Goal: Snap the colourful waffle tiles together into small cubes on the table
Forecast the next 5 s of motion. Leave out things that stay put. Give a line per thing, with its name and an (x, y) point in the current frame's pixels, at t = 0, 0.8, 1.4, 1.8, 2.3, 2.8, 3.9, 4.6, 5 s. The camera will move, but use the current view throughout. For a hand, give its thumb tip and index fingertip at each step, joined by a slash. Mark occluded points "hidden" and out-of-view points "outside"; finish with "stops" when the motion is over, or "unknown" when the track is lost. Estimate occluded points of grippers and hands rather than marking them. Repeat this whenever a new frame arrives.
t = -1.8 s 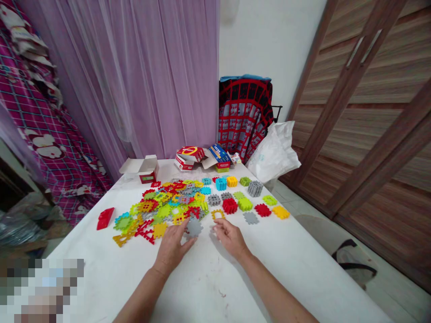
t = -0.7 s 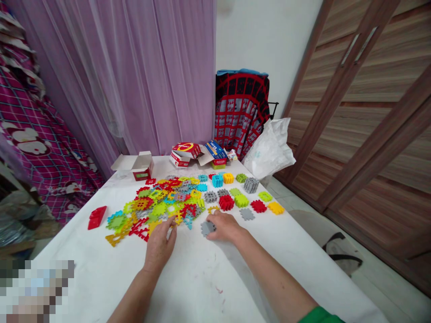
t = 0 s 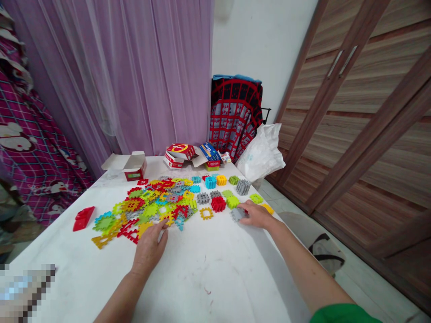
right hand: (242, 221)/(236, 209) (244, 220)/(238, 209) (244, 222)/(247, 219) (244, 222)/(246, 218) (245, 222)/(245, 218) (245, 221)/(245, 218) (248, 221)/(247, 219) (248, 223)/(247, 218) (247, 217)/(243, 214)

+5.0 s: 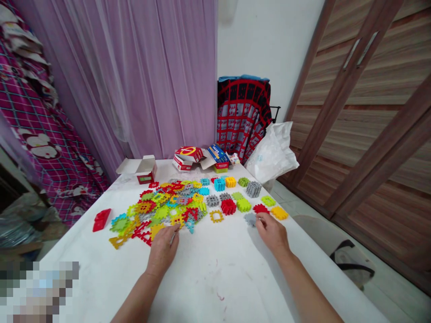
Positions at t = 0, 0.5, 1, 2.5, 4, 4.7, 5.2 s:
grey solid waffle tile: hidden hidden hidden hidden (195, 227) (207, 231) (206, 230)
left hand: (177, 233)/(180, 227) (174, 231)/(176, 222) (177, 228)/(177, 218) (184, 208)/(184, 201) (189, 230)/(188, 224) (183, 235)/(185, 230) (180, 231)/(181, 228)
right hand: (260, 220)/(255, 217) (203, 238)/(200, 240) (206, 239)/(202, 242) (213, 233)/(209, 234) (199, 229)/(197, 228) (212, 237)/(213, 227) (205, 236)/(209, 228)

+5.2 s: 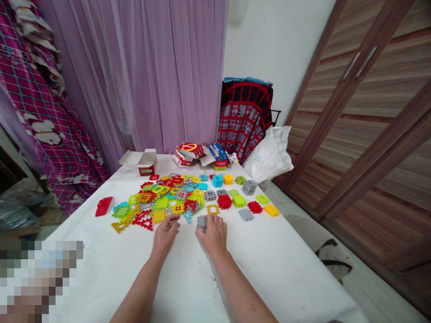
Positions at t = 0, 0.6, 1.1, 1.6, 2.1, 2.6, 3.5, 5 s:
grey solid waffle tile: (203, 222) (211, 223) (246, 213) stops
right hand: (201, 226)/(205, 220) (214, 231)/(218, 218) (247, 220)/(257, 211) (249, 219)/(259, 210) (248, 219)/(256, 210) (248, 219)/(256, 211) (262, 221)/(260, 214) (258, 222)/(258, 214)

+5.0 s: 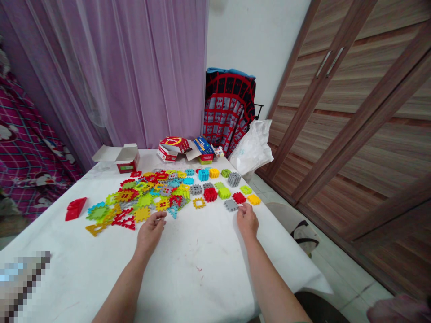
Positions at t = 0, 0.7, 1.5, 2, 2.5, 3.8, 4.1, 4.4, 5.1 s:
grey perforated waffle tile: (165, 191) (165, 191) (165, 191) hidden hidden (182, 215) (188, 211) (233, 177) (235, 175)
left hand: (164, 221)/(165, 215) (164, 220)/(165, 216) (162, 222)/(166, 217) (157, 201)/(163, 194) (160, 193)/(168, 190) (176, 215)/(177, 212) (171, 209)/(174, 208) (157, 205)/(157, 200) (153, 204)/(154, 200)
right hand: (242, 212)/(242, 205) (241, 212)/(240, 205) (209, 217)/(205, 211) (197, 212)/(192, 208) (198, 211)/(192, 207) (184, 221)/(187, 210) (190, 217)/(195, 207) (232, 180)/(238, 179) (236, 176)/(242, 175)

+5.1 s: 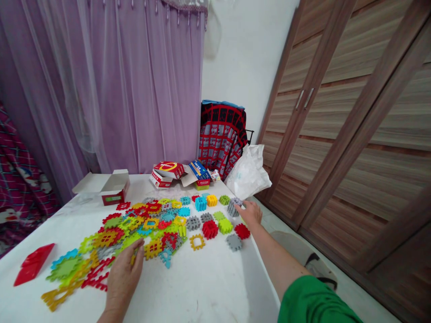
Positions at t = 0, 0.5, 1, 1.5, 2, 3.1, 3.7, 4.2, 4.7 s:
right hand: (237, 205)/(243, 203) (237, 206)/(242, 203) (236, 207)/(242, 204) (236, 206)/(242, 203) (250, 201)/(245, 202) (231, 229)/(226, 227) (239, 210)/(237, 213) (240, 209)/(237, 212) (244, 210)/(241, 211)

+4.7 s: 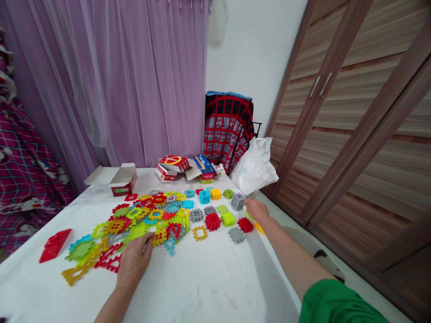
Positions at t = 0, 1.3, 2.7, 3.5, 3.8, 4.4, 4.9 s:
yellow window waffle tile: (116, 225) (116, 225) (116, 225) hidden hidden (146, 244) (178, 249)
left hand: (151, 240)/(154, 235) (149, 248)/(156, 242) (117, 249)/(125, 236) (115, 236)/(114, 239) (114, 242)/(117, 242) (154, 235)/(151, 241) (175, 241)/(171, 247)
right hand: (248, 203)/(244, 204) (202, 249)/(195, 246) (201, 248)/(196, 245) (201, 248)/(195, 247) (200, 249)/(194, 248) (196, 249)/(191, 244) (181, 263)/(184, 240)

